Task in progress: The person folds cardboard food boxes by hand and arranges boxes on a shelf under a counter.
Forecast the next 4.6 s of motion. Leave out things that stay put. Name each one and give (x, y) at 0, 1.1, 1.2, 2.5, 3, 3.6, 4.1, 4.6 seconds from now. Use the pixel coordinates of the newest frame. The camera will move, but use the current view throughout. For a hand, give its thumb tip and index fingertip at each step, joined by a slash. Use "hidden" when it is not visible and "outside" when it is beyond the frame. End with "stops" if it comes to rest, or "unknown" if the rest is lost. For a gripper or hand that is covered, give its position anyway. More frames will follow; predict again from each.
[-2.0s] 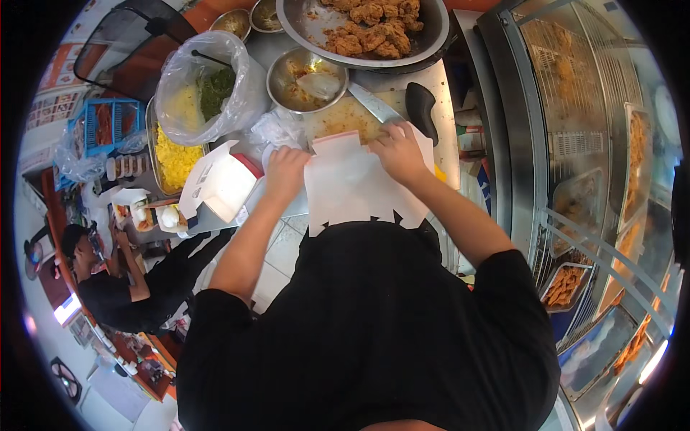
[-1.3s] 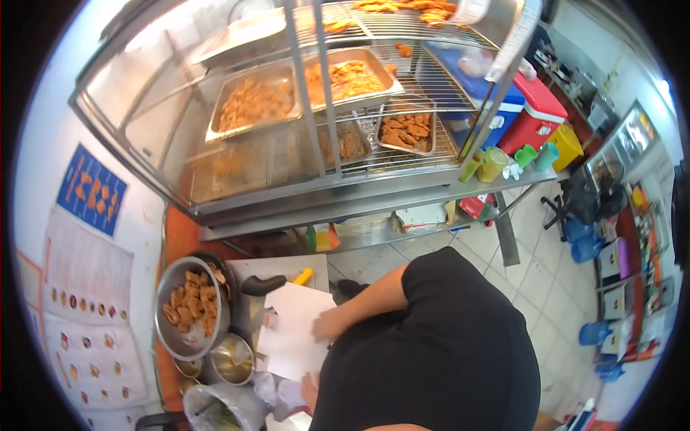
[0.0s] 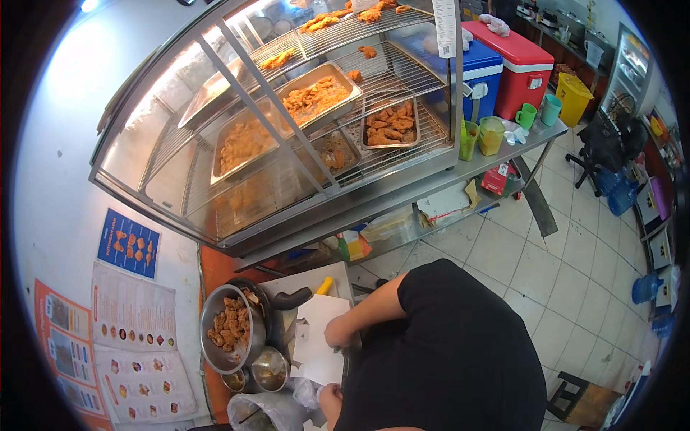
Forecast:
stack of flat cardboard box blanks: (321, 338) (321, 338) (321, 338) (324, 344) (353, 327) (328, 337) (326, 344) (330, 357)
left hand: (338, 387)/(335, 383) (348, 366)/(338, 359) (346, 366)/(337, 359) (296, 359)/(291, 344) (359, 347)/(331, 343) (319, 368)/(309, 372) (313, 371)/(306, 370) (305, 376)/(295, 367)
right hand: (344, 343)/(341, 341) (339, 343)/(335, 343) (341, 342)/(338, 342) (338, 318)/(325, 315) (359, 312)/(350, 308) (340, 309)/(330, 304) (334, 312)/(324, 301) (289, 335)/(300, 341)

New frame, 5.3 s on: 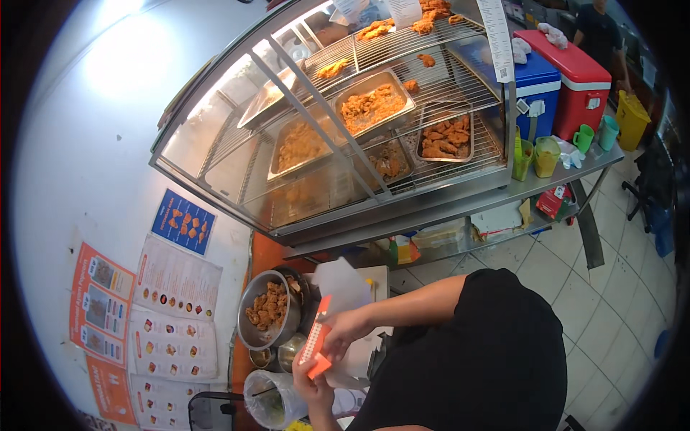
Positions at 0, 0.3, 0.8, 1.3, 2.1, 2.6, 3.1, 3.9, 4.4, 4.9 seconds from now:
orange, yellow and green cardboard food box: (329, 323) (357, 317) (437, 284) (452, 394) outside outside outside outside outside outside
left hand: (319, 371)/(311, 358) (369, 350)/(350, 341) (457, 310)/(434, 313) (467, 382)/(451, 407) outside outside outside outside (352, 381)/(346, 381) (349, 364)/(339, 376)
right hand: (325, 346)/(315, 346) (357, 332)/(347, 342) (429, 262)/(429, 272) (439, 363)/(453, 371) outside outside outside (369, 353)/(367, 348) (354, 377)/(352, 362) (374, 350)/(362, 334)

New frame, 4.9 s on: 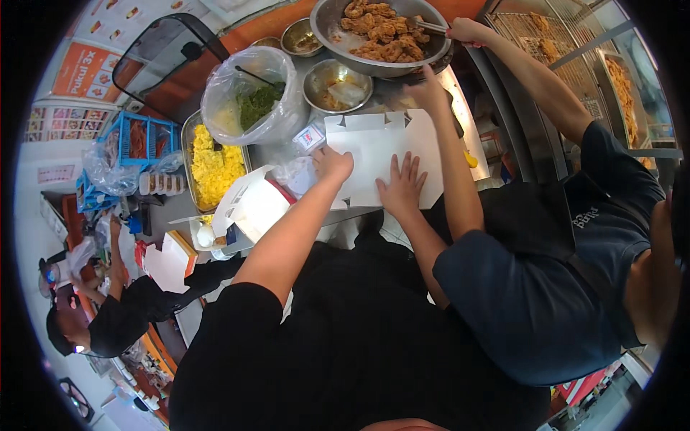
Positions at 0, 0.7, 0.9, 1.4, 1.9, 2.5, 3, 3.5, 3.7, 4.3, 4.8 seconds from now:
orange, yellow and green cardboard food box: (383, 156) (364, 129) (347, 135) (279, 287) (341, 339) (430, 425) (484, 400) (542, 380) (541, 378) (549, 371) (553, 384)
left hand: (347, 153)/(323, 144) (332, 120)/(337, 111) (311, 102)/(316, 95) (249, 282)/(236, 255) (308, 333)/(317, 340) (412, 427)/outside (477, 409)/(487, 416) (530, 396)/(541, 400) (538, 384)/(550, 387) (552, 376)/(562, 370) (541, 390)/(558, 390)
right hand: (380, 179)/(395, 158) (369, 157)/(376, 144) (348, 182)/(350, 171) (278, 279)/(283, 255) (338, 337)/(345, 315) outside/(438, 424) (486, 416)/(477, 415) (527, 397)/(523, 393) (534, 397)/(531, 394) (553, 385)/(556, 388) (551, 407)/(552, 402)

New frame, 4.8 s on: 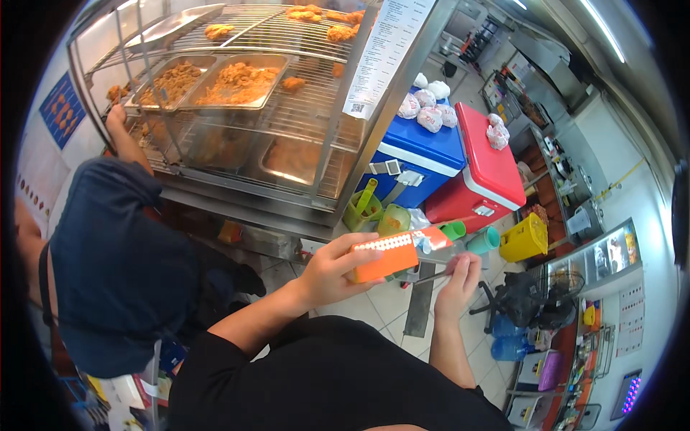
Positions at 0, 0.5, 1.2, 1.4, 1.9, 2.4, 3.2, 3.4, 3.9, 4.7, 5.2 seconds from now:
orange, yellow and green cardboard food box: (388, 256) (413, 327) outside outside outside outside hidden hidden outside hidden hidden
left hand: (379, 280)/(382, 254) (415, 343)/(419, 333) outside outside outside outside unknown
right hand: (454, 255)/(449, 252) (435, 300)/(433, 305) outside outside outside outside unknown

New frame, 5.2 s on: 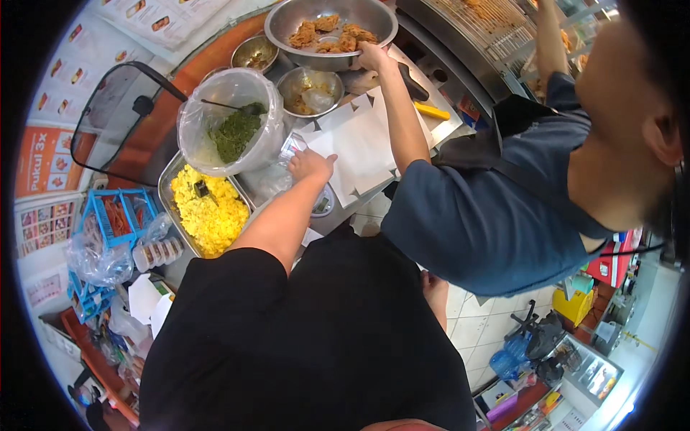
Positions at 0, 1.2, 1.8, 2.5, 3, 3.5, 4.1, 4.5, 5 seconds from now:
orange, yellow and green cardboard food box: (356, 143) (258, 176) (355, 328) (298, 390) (312, 378) (253, 331) (274, 308) (246, 332) (256, 359)
left hand: (334, 155)/(306, 153) (290, 281)/(222, 258) (367, 392)/(356, 386) outside outside (258, 404)/(240, 415) (224, 352)/(222, 337) (211, 378)/(200, 372) (238, 391)/(236, 388)
right hand: (426, 269)/(428, 266) (380, 288)/(359, 278) (365, 370)/(354, 367) outside (272, 402)/(278, 402) (233, 375)/(232, 374) (252, 364)/(253, 357) (223, 371)/(233, 371) (236, 393)/(238, 389)

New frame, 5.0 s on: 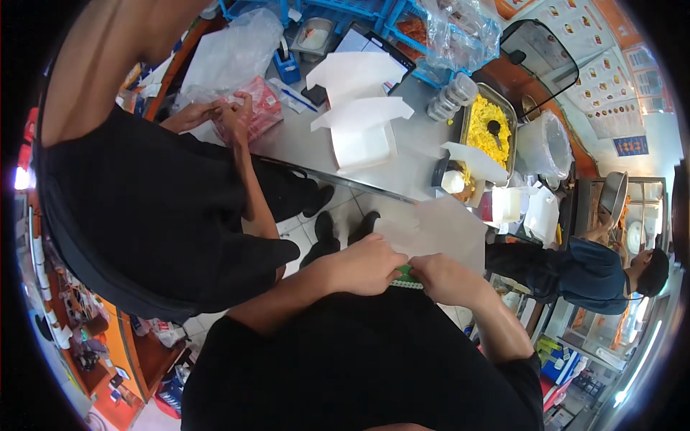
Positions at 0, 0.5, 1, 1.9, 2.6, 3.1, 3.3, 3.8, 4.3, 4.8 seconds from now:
orange, yellow and green cardboard food box: (418, 256) (383, 248) (432, 284) (395, 137) stops
orange, yellow and green cardboard food box: hidden hidden (545, 217) (545, 217) (529, 207) (527, 205) (528, 205) (532, 207) (553, 215) (579, 233)
left hand: (395, 273)/(389, 267) (391, 288)/(388, 284) (468, 316)/(458, 315) (530, 217)/(527, 215) (512, 212)/(501, 210) (515, 205)/(502, 204) (517, 204)/(503, 199) (521, 201)/(514, 194) (552, 201)/(552, 198) (555, 224)/(569, 215)
right hand: (417, 272)/(419, 270) (413, 292)/(412, 273) (481, 307)/(488, 293) (521, 270)/(521, 265) (520, 230)/(517, 231) (509, 230)/(505, 230) (508, 230)/(504, 231) (512, 228)/(507, 228) (534, 228)/(524, 233) (585, 242)/(576, 235)

